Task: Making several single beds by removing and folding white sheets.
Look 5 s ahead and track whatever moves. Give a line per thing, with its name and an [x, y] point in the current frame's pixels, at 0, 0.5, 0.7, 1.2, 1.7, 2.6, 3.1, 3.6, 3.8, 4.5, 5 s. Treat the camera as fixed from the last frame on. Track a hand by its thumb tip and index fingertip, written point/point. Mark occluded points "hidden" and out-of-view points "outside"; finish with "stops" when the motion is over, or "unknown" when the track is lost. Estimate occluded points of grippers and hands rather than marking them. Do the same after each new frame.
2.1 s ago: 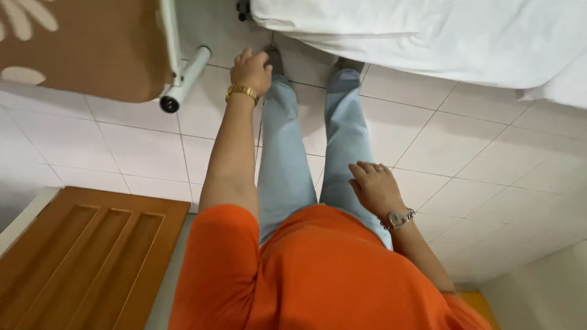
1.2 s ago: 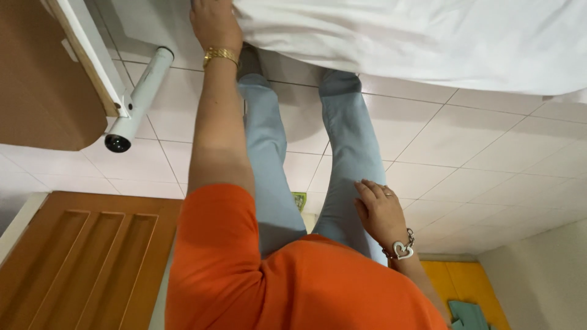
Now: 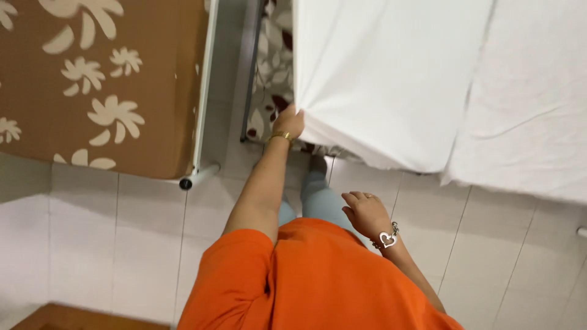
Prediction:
white bed sheet: [385, 78] [388, 54] [374, 46] [379, 43] [399, 29] [405, 27] [363, 42] [324, 42] [337, 31] [373, 34] [355, 50]
left hand: [303, 110]/[298, 108] [304, 106]/[301, 102] [299, 106]/[298, 101] [309, 109]/[309, 107] [330, 107]/[330, 110] [340, 100]/[340, 103] [275, 108]/[277, 112] [237, 98]/[241, 102] [248, 88]/[252, 93] [307, 100]/[309, 106] [286, 87]/[289, 93]
right hand: [346, 209]/[345, 196] [349, 206]/[351, 194] [320, 209]/[325, 198] [301, 189]/[298, 181] [389, 141]/[376, 130] [407, 161]/[399, 158] [345, 161]/[338, 163] [315, 159]/[307, 161] [330, 147]/[322, 148] [419, 157]/[410, 144] [333, 165]/[326, 164]

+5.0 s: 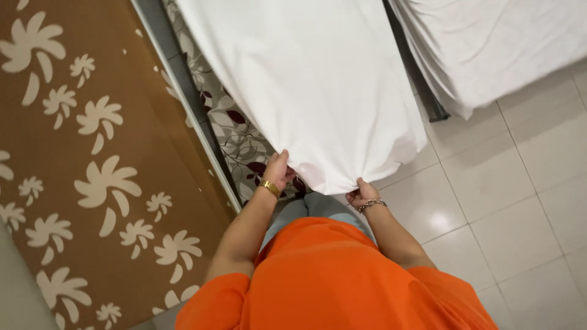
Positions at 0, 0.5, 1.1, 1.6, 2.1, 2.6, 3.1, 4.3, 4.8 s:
white bed sheet: [316, 87] [323, 90] [375, 60] [371, 79] [399, 81] [384, 88] [356, 106] [365, 30] [343, 37]
left hand: [286, 150]/[290, 151] [318, 172]/[323, 183] [406, 143]/[403, 146] [409, 164]/[413, 168] [412, 135]/[418, 142] [380, 156]/[380, 160] [385, 163]/[379, 162] [351, 168]/[352, 171] [335, 168]/[335, 168]
right hand: [362, 177]/[356, 180] [360, 183]/[354, 186] [434, 164]/[420, 169] [429, 165]/[423, 163] [476, 143]/[472, 143] [413, 175]/[415, 178] [416, 156]/[419, 158] [467, 97]/[466, 97] [446, 119]/[441, 113]

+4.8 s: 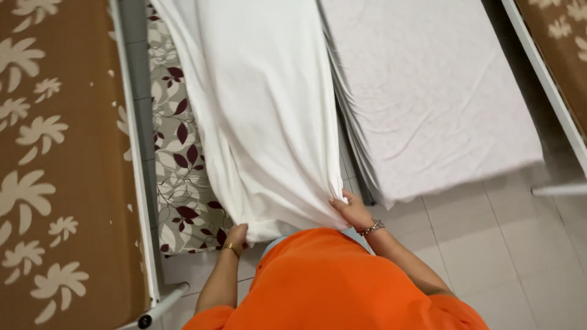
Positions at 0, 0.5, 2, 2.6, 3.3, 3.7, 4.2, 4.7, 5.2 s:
white bed sheet: [266, 115] [310, 77] [304, 58] [311, 42] [299, 80] [316, 76] [334, 12] outside outside
left hand: [247, 225]/[250, 226] [333, 177]/[338, 179] [338, 174]/[345, 173] [349, 150]/[355, 151] [327, 175]/[329, 168] [337, 156]/[346, 149] [405, 88]/[402, 100] [392, 34]/[396, 39] [381, 8]/[368, 9]
right hand: [332, 198]/[334, 193] [389, 185]/[384, 182] [375, 176]/[378, 170] [385, 154]/[381, 148] [396, 179]/[376, 176] [394, 159]/[381, 155] [390, 75]/[374, 92] outside [404, 23]/[392, 27]

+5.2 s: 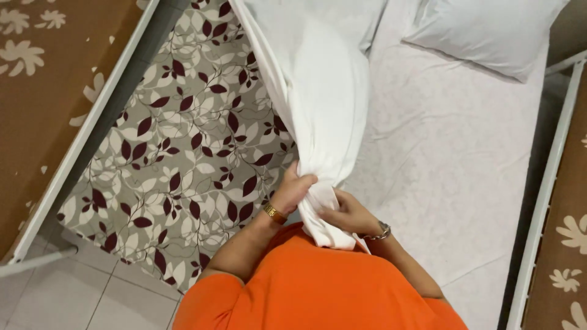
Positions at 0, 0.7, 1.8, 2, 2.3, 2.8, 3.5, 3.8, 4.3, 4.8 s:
white bed sheet: [326, 110] [296, 44] outside outside outside outside outside outside outside outside
left hand: [314, 177]/[312, 162] [291, 126]/[298, 121] [362, 3]/outside outside [378, 0]/outside [365, 8]/[363, 4] [281, 48]/[279, 41] [289, 11]/[285, 2] outside outside
right hand: [322, 209]/[317, 199] [313, 104]/[311, 98] outside outside [421, 58]/[410, 59] [397, 65]/[387, 72] [351, 53]/[346, 63] [348, 32]/[342, 43] outside/[349, 5] [362, 9]/[356, 14]

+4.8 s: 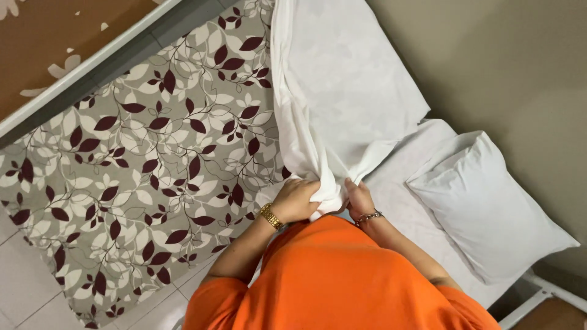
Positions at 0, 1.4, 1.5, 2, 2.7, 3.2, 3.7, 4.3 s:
white bed sheet: [335, 105] [408, 52] [424, 51] [398, 80] [467, 72] [445, 45] [392, 70] [342, 64]
left hand: [317, 199]/[317, 190] [427, 120]/[434, 109] [439, 125]/[445, 120] [449, 138]/[457, 130] [436, 133]/[433, 129] [387, 87]/[400, 87] [411, 139]/[409, 129] [346, 168]/[338, 154]
right hand: [347, 178]/[342, 174] [456, 114]/[441, 113] [445, 104]/[432, 107] [496, 93]/[486, 91] outside [459, 151]/[442, 155] [407, 81]/[392, 86] [382, 148]/[375, 151]

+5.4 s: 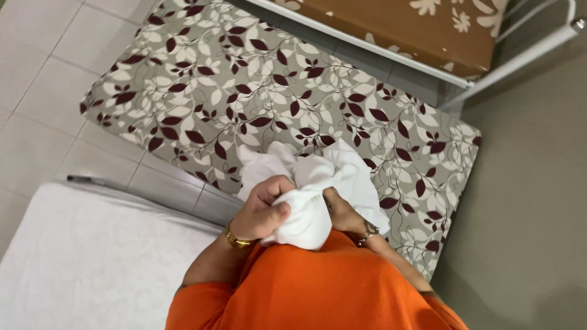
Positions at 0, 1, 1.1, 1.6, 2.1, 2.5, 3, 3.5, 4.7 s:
white bed sheet: [312, 188] [348, 231] [345, 231] [312, 216] [268, 162] [271, 114] [199, 156] [212, 173] [1, 154]
left hand: [286, 207]/[291, 206] [377, 307]/[338, 231] [374, 289]/[356, 237] [316, 232]/[300, 211] [248, 226]/[239, 173] [232, 206]/[184, 149] [112, 179]/[127, 133] [225, 213]/[160, 180] [46, 165]/[49, 134]
right hand: [315, 214]/[313, 188] [391, 248]/[366, 215] [386, 251]/[361, 218] [380, 243]/[372, 192] [265, 203]/[258, 151] [225, 188]/[216, 158] [239, 202]/[228, 193] [249, 153]/[240, 147] [2, 133]/outside

